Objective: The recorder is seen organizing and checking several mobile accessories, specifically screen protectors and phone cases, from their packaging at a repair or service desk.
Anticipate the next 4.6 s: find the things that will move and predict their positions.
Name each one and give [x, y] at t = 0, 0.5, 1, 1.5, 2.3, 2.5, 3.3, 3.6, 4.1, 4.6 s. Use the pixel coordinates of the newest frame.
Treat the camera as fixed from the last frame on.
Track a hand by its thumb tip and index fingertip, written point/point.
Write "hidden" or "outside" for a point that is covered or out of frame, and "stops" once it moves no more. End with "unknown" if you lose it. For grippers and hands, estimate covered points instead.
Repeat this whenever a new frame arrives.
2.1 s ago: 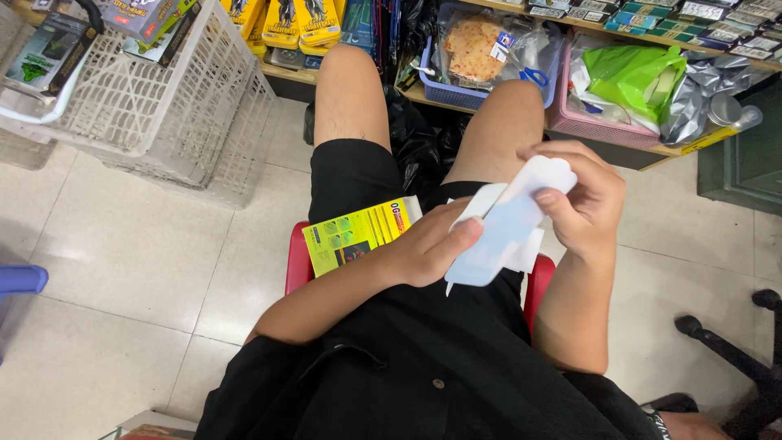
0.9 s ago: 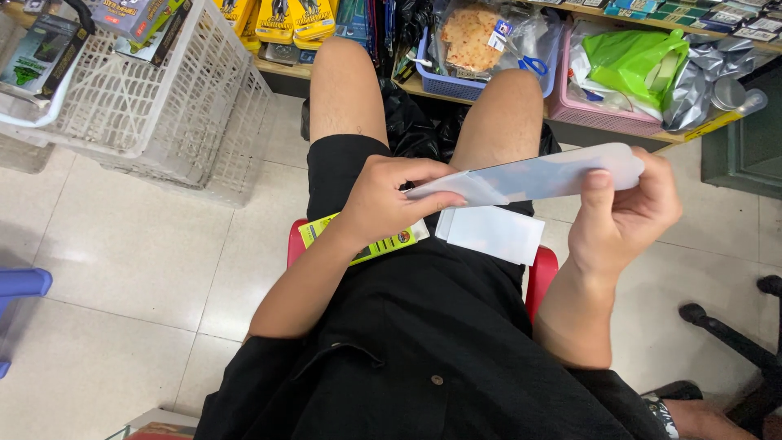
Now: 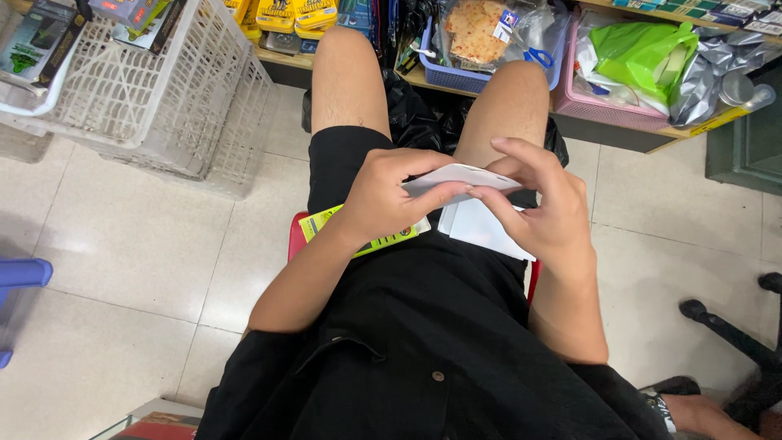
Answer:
yellow-green cardboard box: [373, 233] [378, 207] [393, 184] [391, 181] [421, 203] [402, 202] [367, 244] stops
white paper sleeve: [462, 181] [472, 152] [463, 182] [454, 206] hidden hidden hidden hidden hidden hidden
white paper sleeve: [484, 227] [484, 227] [484, 227] [484, 227] [484, 227] [510, 210] [516, 253] [496, 265] [464, 232] [526, 259]
screen protector with frosted backing: hidden hidden hidden hidden hidden hidden hidden hidden [548, 233] [526, 265]
left hand: [460, 190]/[456, 167] [399, 236]/[400, 178] [397, 207]/[374, 166] [404, 220]/[373, 164] [433, 242]/[448, 172] [429, 241]/[430, 169] [516, 267]/[551, 226] [496, 275]/[527, 233] [455, 240]/[487, 211] [503, 275]/[544, 260]
right hand: [473, 186]/[494, 156] [500, 163]/[528, 155] [491, 201]/[524, 195] [480, 220]/[504, 206] [517, 214]/[527, 160] [529, 226]/[546, 184] [577, 222]/[568, 214] [546, 224]/[535, 216] [611, 243]/[608, 230] [585, 215]/[582, 206]

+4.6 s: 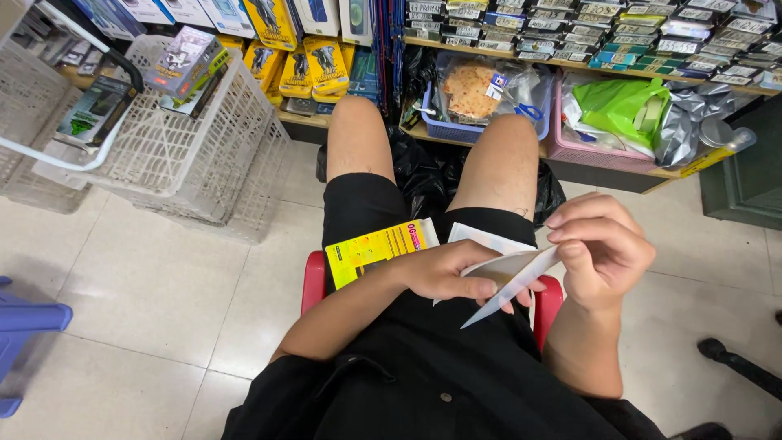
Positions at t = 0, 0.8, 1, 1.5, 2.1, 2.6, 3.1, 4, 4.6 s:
white paper sleeve: [499, 265] [429, 193] [418, 179] [423, 180] [469, 221] [436, 214] [435, 207] [458, 215] [495, 191]
screen protector with frosted backing: [513, 285] [459, 192] [452, 186] [458, 201] [502, 244] [597, 216] [549, 208] hidden hidden
left hand: [493, 294]/[534, 284] [419, 185]/[470, 198] [412, 180]/[466, 181] [424, 190]/[473, 196] [475, 232]/[506, 250] [448, 217]/[450, 199] [450, 216]/[451, 198] [463, 226]/[461, 209] [417, 278]/[419, 222]
right hand: [559, 237]/[559, 231] [443, 294]/[434, 245] [429, 302]/[416, 255] [478, 281]/[442, 217] [531, 223]/[538, 193] [655, 221]/[673, 211] [603, 209]/[633, 205] [461, 237]/[477, 195] [509, 206]/[526, 199]

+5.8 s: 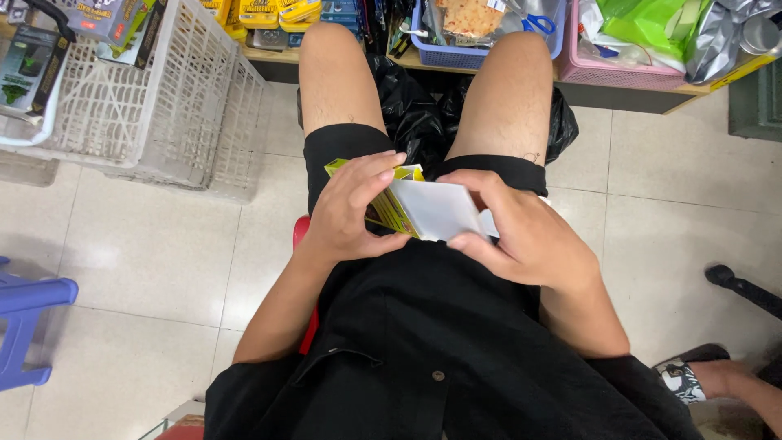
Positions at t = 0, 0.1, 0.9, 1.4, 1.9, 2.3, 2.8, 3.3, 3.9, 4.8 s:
yellow-green cardboard box: [381, 200] [387, 206] [367, 211] [320, 227] stops
white paper sleeve: [434, 210] [414, 205] hidden hidden hidden hidden hidden hidden hidden hidden
white paper sleeve: [487, 224] [487, 224] [509, 202] [459, 239] [451, 230] [445, 235] [430, 201] [440, 221] [465, 232] [377, 142]
yellow tiger-print screen protector: hidden hidden hidden hidden hidden hidden [486, 193] [496, 220] [492, 241] [422, 135]
left hand: [413, 227]/[387, 171] [414, 234]/[392, 167] [411, 234]/[401, 164] [452, 281]/[502, 228] [451, 269]/[474, 221] [446, 270]/[470, 226] [429, 238]/[445, 189] [438, 252]/[461, 206] [462, 269]/[514, 224] [375, 135]/[445, 120]
right hand: [452, 231]/[461, 180] [468, 241]/[470, 171] [562, 195]/[591, 167] [495, 233]/[500, 218] [476, 237]/[468, 222] [479, 244]/[478, 231] [591, 284]/[605, 243] [528, 216]/[535, 198] [538, 194]/[540, 182] [402, 279]/[386, 228]

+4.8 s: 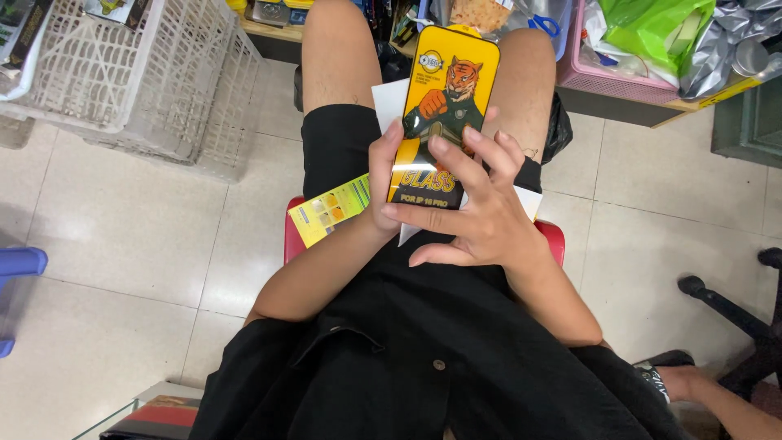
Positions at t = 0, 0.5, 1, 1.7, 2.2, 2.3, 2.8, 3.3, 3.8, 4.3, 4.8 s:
yellow-green cardboard box: [336, 208] [336, 208] [336, 208] [336, 208] [336, 208] [336, 208] [336, 208] [336, 208] [336, 208] [336, 208] [402, 182]
white paper sleeve: [393, 122] [407, 123] [431, 136] [472, 167] [471, 170] [457, 165] [459, 149] [461, 151] [452, 151] [511, 133] [485, 146]
yellow tiger-print screen protector: [442, 120] [451, 120] [472, 144] [504, 180] [516, 177] [519, 176] [635, 154] [563, 134] hidden hidden hidden
left hand: [392, 115]/[466, 106] [404, 120]/[459, 112] [425, 135]/[476, 145] [468, 171]/[509, 210] [479, 176]/[493, 157] [470, 168]/[479, 148] [467, 159]/[463, 137] [465, 157]/[467, 130] [463, 155]/[467, 133] [434, 176]/[430, 126] [407, 210]/[399, 138]
right hand: [407, 266]/[396, 213] [434, 261]/[404, 192] [492, 220]/[441, 148] [598, 151]/[534, 77] [532, 173]/[556, 137] [538, 170]/[565, 141] [686, 160]/[781, 143] [589, 133]/[671, 120] [478, 166]/[496, 143] [539, 133]/[555, 128] [536, 151]/[559, 137]

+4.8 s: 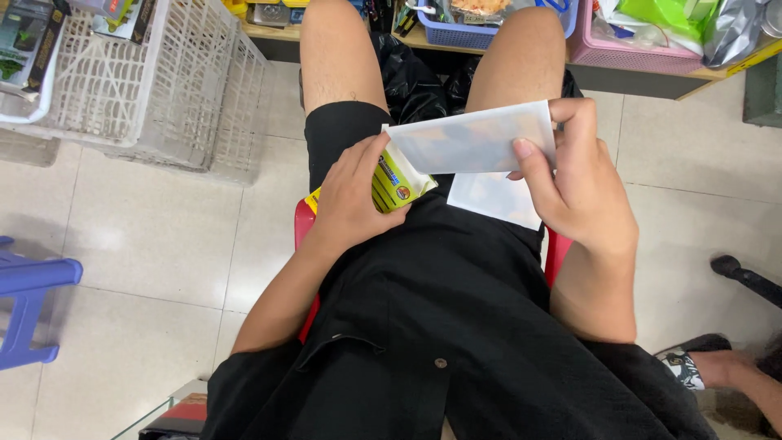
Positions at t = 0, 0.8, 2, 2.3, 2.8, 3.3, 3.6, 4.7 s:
yellow-green cardboard box: [381, 183] [368, 182] [385, 191] [387, 193] [365, 199] [363, 203] [322, 259] [322, 259]
white paper sleeve: [470, 139] [453, 193] [403, 188] [408, 193] hidden hidden hidden hidden
white paper sleeve: [494, 198] [494, 198] [494, 198] [494, 198] [490, 196] [489, 202] [463, 249] [464, 240]
left hand: [404, 209]/[388, 137] [407, 205]/[370, 169] [412, 219]/[382, 157] [416, 223]/[395, 167] [409, 226]/[403, 150] [417, 207]/[402, 148] [448, 230]/[466, 162] [448, 275]/[504, 212]
right hand: [523, 141]/[545, 124] [493, 197]/[508, 161] [416, 219]/[404, 176] [429, 227]/[420, 180] [488, 206]/[490, 163] [498, 222]/[494, 169] [484, 230]/[463, 200] [508, 218]/[516, 207]

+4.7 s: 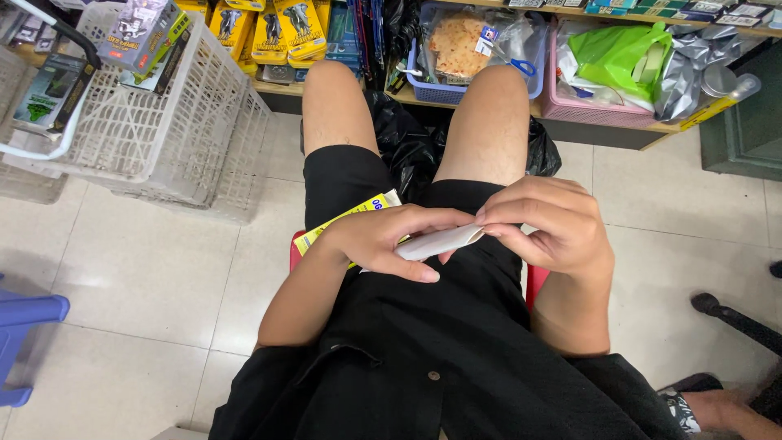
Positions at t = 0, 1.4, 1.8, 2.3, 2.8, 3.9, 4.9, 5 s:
white paper sleeve: [440, 242] [386, 175] [356, 137] [374, 146] [417, 164] [432, 181] [435, 183] [439, 184]
yellow tiger-print screen protector: hidden [435, 192] [402, 159] [420, 170] [453, 193] [618, 179] [532, 163] [514, 168]
left hand: [430, 283]/[480, 226] [404, 199]/[464, 177] [355, 145]/[427, 127] [378, 159]/[429, 151] [420, 174]/[472, 198] [438, 190]/[433, 167] [439, 187]/[439, 166] [442, 188]/[444, 171]
right hand: [481, 227]/[488, 217] [535, 194]/[524, 148] [402, 297]/[373, 246] [432, 285]/[384, 221] [506, 229]/[445, 147] [694, 182]/[729, 161] [588, 148]/[628, 144] [564, 148]/[607, 144]

